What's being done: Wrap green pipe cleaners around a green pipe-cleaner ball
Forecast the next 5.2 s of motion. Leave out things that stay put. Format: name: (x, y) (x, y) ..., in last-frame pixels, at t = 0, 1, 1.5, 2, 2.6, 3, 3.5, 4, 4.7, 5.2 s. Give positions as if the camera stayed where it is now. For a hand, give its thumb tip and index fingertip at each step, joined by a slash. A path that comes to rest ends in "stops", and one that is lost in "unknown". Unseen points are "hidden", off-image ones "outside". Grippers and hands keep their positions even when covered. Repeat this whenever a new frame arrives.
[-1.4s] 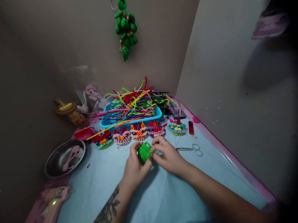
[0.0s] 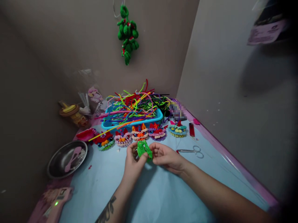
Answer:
green pipe-cleaner ball: (144, 150) (141, 150) (138, 149) (144, 150) (146, 151) (146, 154) (147, 154) (147, 154) (151, 159) (149, 156)
left hand: (146, 152)/(138, 145) (143, 151)/(134, 144) (140, 149)/(132, 144) (145, 151)/(140, 147) (151, 158)/(145, 143) (153, 161)/(149, 145) (151, 159)/(149, 144) (150, 155)/(148, 144) (149, 154)/(147, 144) (146, 153)/(144, 143)
right hand: (152, 164)/(151, 151) (152, 158)/(149, 161) (155, 178)/(154, 188) (153, 160)/(147, 156) (154, 157)/(151, 161) (153, 161)/(152, 164) (151, 153)/(153, 146) (152, 152)/(153, 149) (155, 151)/(153, 149) (153, 155)/(149, 151)

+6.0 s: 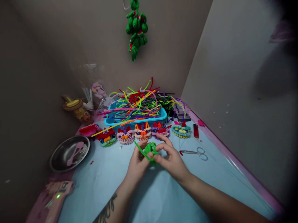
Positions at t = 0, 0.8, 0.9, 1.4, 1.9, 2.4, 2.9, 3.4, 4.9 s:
green pipe-cleaner ball: (150, 152) (149, 149) (149, 151) (151, 151) (152, 152) (151, 150) (152, 148) (150, 153) (154, 160)
left hand: (152, 152)/(147, 142) (150, 151)/(145, 142) (151, 151)/(146, 143) (158, 159)/(150, 144) (156, 160)/(151, 144) (156, 158)/(150, 143) (148, 152)/(149, 145) (146, 148)/(147, 153) (150, 150)/(150, 153)
right hand: (153, 154)/(155, 154) (153, 158)/(154, 153) (155, 157)/(154, 148) (159, 150)/(154, 148) (159, 147)/(157, 150) (154, 151)/(156, 144) (153, 154)/(155, 157) (152, 160)/(155, 164) (151, 155)/(154, 157)

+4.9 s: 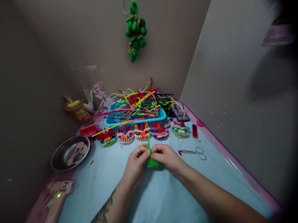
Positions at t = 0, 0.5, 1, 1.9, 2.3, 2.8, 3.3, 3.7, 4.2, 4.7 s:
green pipe-cleaner ball: (153, 159) (152, 149) (154, 145) (151, 151) (150, 154) stops
left hand: (150, 150)/(149, 153) (149, 149)/(147, 140) (151, 152)/(144, 138) (158, 162)/(151, 142) (157, 162)/(153, 145) (158, 164)/(154, 146) (158, 165)/(156, 147) (156, 163)/(154, 146) stops
right hand: (150, 155)/(153, 156) (156, 144)/(152, 142) (158, 142)/(157, 142) (154, 158)/(152, 155) (154, 156)/(153, 156) (163, 145)/(159, 147) (160, 152)/(156, 154) (160, 153)/(157, 154) (161, 156)/(156, 156) (159, 154)/(154, 153)

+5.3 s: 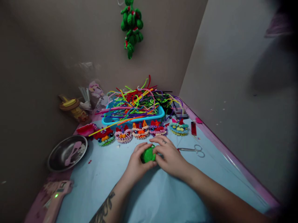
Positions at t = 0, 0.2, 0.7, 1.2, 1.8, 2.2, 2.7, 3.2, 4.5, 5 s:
green pipe-cleaner ball: (149, 154) (149, 154) (149, 153) (148, 152) (147, 151) (146, 151) (147, 151) (150, 152) (147, 150) (146, 148)
left hand: (157, 162)/(153, 146) (156, 162)/(152, 144) (155, 162)/(151, 144) (150, 160)/(149, 143) (153, 158)/(147, 142) (153, 158)/(146, 142) (151, 158)/(148, 143) (154, 160)/(150, 143) (153, 156)/(146, 139) (152, 154)/(144, 139)
right hand: (159, 155)/(155, 158) (159, 154)/(155, 157) (159, 150)/(154, 152) (158, 153)/(152, 153) (153, 156)/(149, 144) (155, 159)/(154, 162) (152, 153)/(154, 139) (154, 151)/(158, 139) (157, 149)/(154, 150) (160, 151)/(157, 143)

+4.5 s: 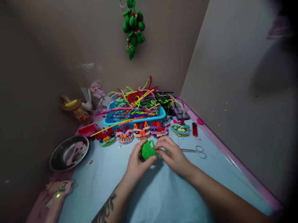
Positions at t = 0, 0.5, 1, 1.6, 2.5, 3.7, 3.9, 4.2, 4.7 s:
green pipe-cleaner ball: (149, 151) (147, 148) (149, 149) (150, 149) (153, 157) (149, 149) (149, 153) (148, 157) (148, 157)
left hand: (154, 157)/(147, 140) (153, 155)/(146, 140) (155, 157)/(146, 140) (156, 157)/(148, 141) (160, 167)/(155, 148) (152, 155)/(145, 140) (144, 148)/(146, 149) (142, 148)/(145, 152) (142, 146)/(144, 153)
right hand: (158, 149)/(155, 150) (162, 152)/(159, 144) (152, 153)/(150, 146) (153, 149)/(157, 149) (162, 159)/(161, 159) (153, 150)/(157, 155) (153, 154)/(156, 158) (153, 157)/(155, 160) (153, 157)/(156, 161)

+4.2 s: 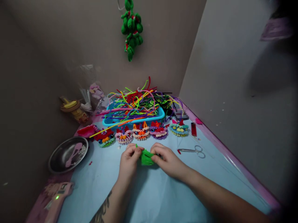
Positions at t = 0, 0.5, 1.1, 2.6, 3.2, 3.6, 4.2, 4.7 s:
green pipe-cleaner ball: (147, 158) (147, 158) (147, 149) (145, 151) (151, 158) (154, 157) stops
left hand: (141, 148)/(144, 152) (141, 147)/(143, 153) (149, 152)/(144, 140) (153, 155)/(144, 141) (155, 162)/(153, 146) (158, 166)/(154, 147) (156, 165)/(154, 146) (153, 163)/(158, 149)
right hand: (152, 157)/(154, 161) (152, 157)/(155, 161) (152, 153)/(153, 156) (153, 160)/(156, 164) (155, 151)/(157, 153) (155, 146)/(159, 150) (155, 147)/(159, 144) (160, 156)/(158, 145)

